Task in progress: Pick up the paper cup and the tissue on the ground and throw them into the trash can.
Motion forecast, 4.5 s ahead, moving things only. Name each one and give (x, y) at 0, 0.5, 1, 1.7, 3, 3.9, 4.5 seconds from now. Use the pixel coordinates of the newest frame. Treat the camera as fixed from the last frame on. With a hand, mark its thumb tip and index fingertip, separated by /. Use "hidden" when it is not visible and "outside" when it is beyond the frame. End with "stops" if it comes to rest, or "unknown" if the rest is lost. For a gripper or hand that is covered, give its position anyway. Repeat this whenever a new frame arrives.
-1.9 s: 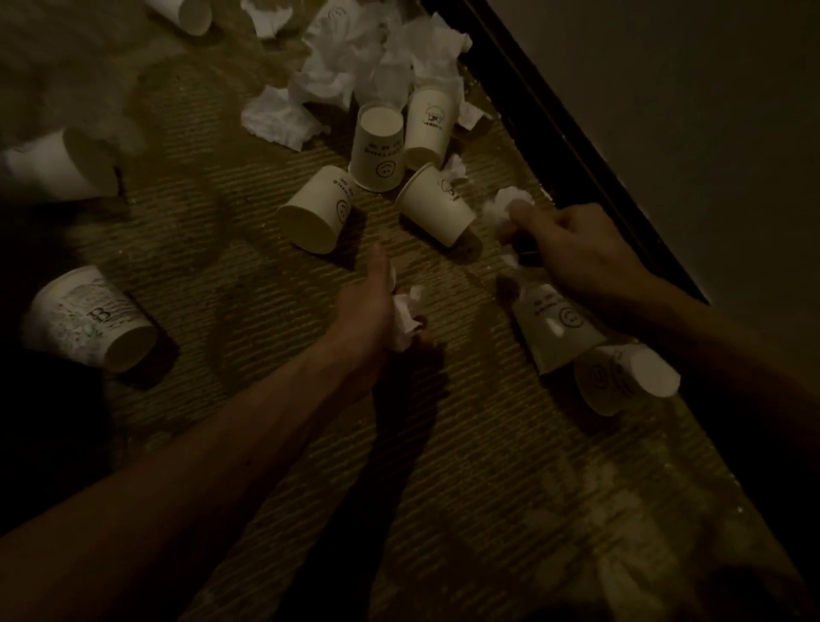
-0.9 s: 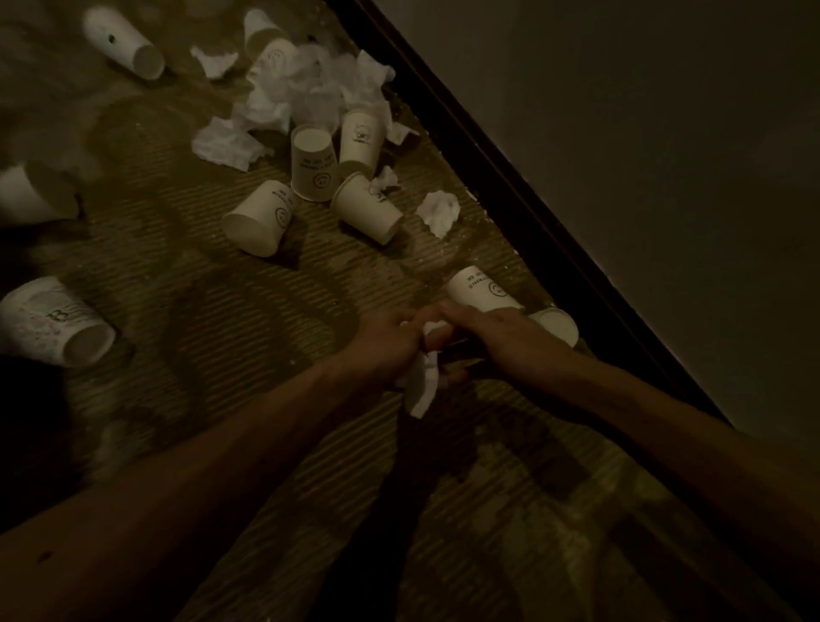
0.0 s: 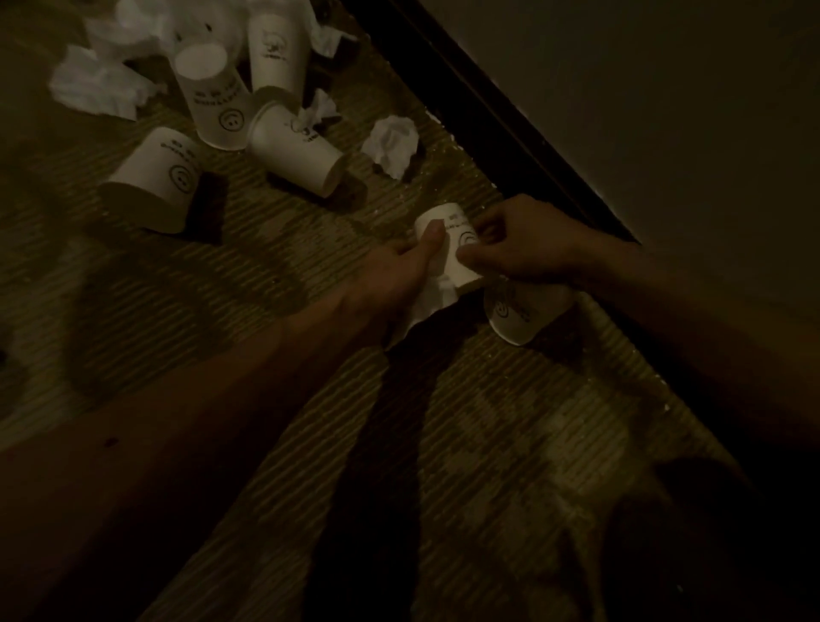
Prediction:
crumpled white tissue: (425, 305) (675, 469) hidden outside hidden hidden hidden
smiley paper cup: (451, 246) (503, 221) hidden hidden hidden hidden hidden
smiley paper cup: (525, 309) (525, 309) (525, 309) (525, 309) (531, 298) (66, 263) (49, 282)
left hand: (436, 217)/(436, 248) (504, 157)/(485, 201) unknown
right hand: (455, 252)/(463, 236) (479, 229)/(531, 110) unknown

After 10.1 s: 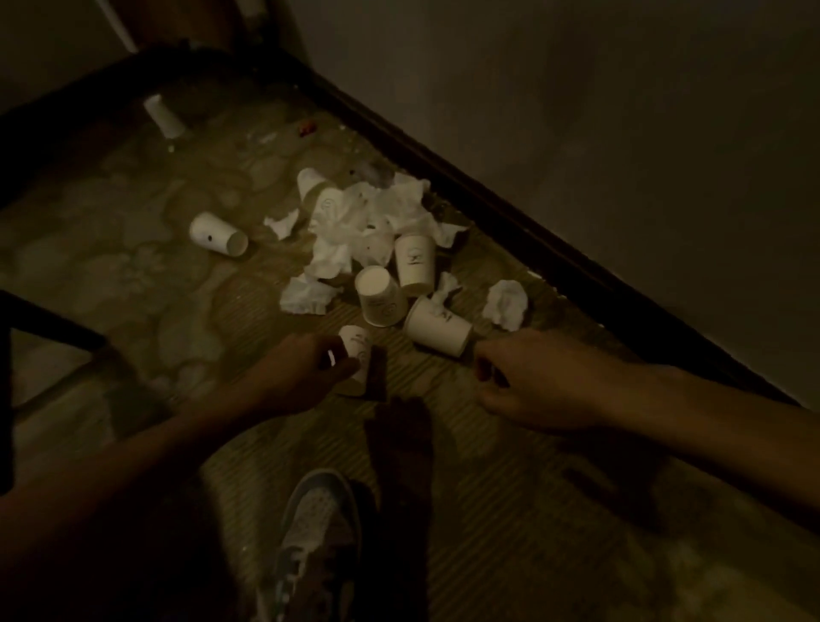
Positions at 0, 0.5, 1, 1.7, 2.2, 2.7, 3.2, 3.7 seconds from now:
smiley paper cup: (354, 359) (354, 359) (363, 364) (359, 327) (374, 334) (381, 347) (440, 365) (431, 334)
paper cup with chef logo: (438, 327) (438, 327) (432, 331) (448, 351) (438, 367) (432, 312) (476, 313) (470, 291)
left hand: (353, 358)/(352, 360) (317, 346)/(363, 337) (335, 381)/(371, 329) (365, 348)/(367, 328) (380, 345)/(380, 333) (371, 333)/(390, 345) (413, 336)/(416, 363) (394, 311)/(369, 262)
right hand: (466, 390)/(473, 374) (427, 365)/(422, 312) (422, 352)/(443, 297) (426, 380)/(452, 322) (418, 384)/(438, 351) (406, 302)/(419, 325) (460, 301)/(456, 315) (447, 276)/(454, 299)

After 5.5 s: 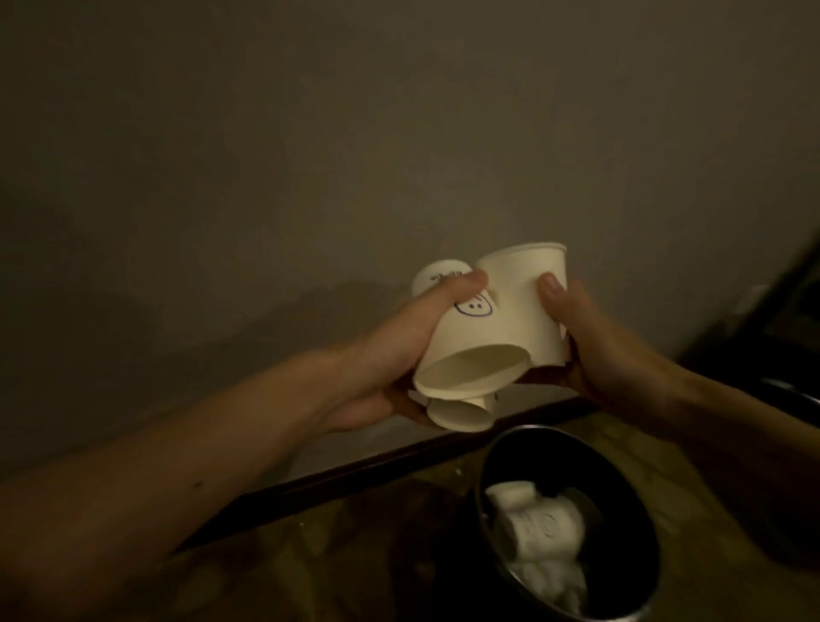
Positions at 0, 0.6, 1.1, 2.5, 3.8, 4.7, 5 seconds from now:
smiley paper cup: (461, 410) (611, 565) (614, 538) hidden hidden hidden hidden
paper cup with chef logo: (528, 299) (614, 480) (577, 454) hidden hidden hidden hidden
smiley paper cup: (464, 333) (562, 529) (542, 513) hidden hidden hidden hidden
left hand: (501, 281)/(507, 341) (598, 489)/(549, 471) (578, 453)/(554, 438) outside outside outside outside
right hand: (538, 275)/(505, 264) (608, 479)/(620, 447) (570, 456)/(584, 422) outside outside outside outside

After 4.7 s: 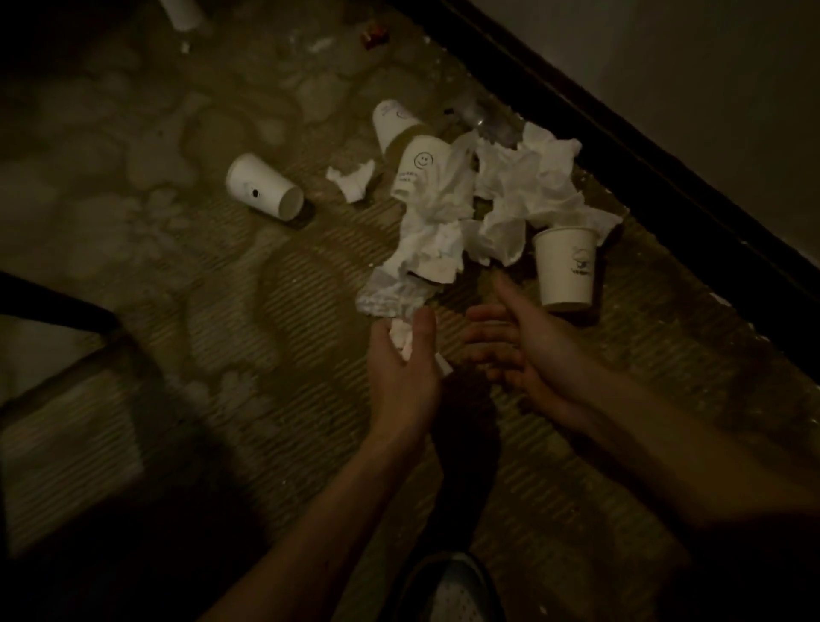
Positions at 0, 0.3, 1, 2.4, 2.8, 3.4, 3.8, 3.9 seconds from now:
crumpled tissue wad: (410, 342) (514, 350) (504, 359) hidden hidden (529, 286) (509, 291) (515, 287)
small folded tissue: (497, 236) (497, 236) (497, 236) (497, 236) (503, 242) (511, 249) hidden hidden
left hand: (420, 303)/(424, 309) (492, 309)/(526, 351) (447, 237)/(414, 214) unknown
right hand: (488, 276)/(454, 318) (513, 284)/(453, 326) (515, 291)/(504, 336) unknown

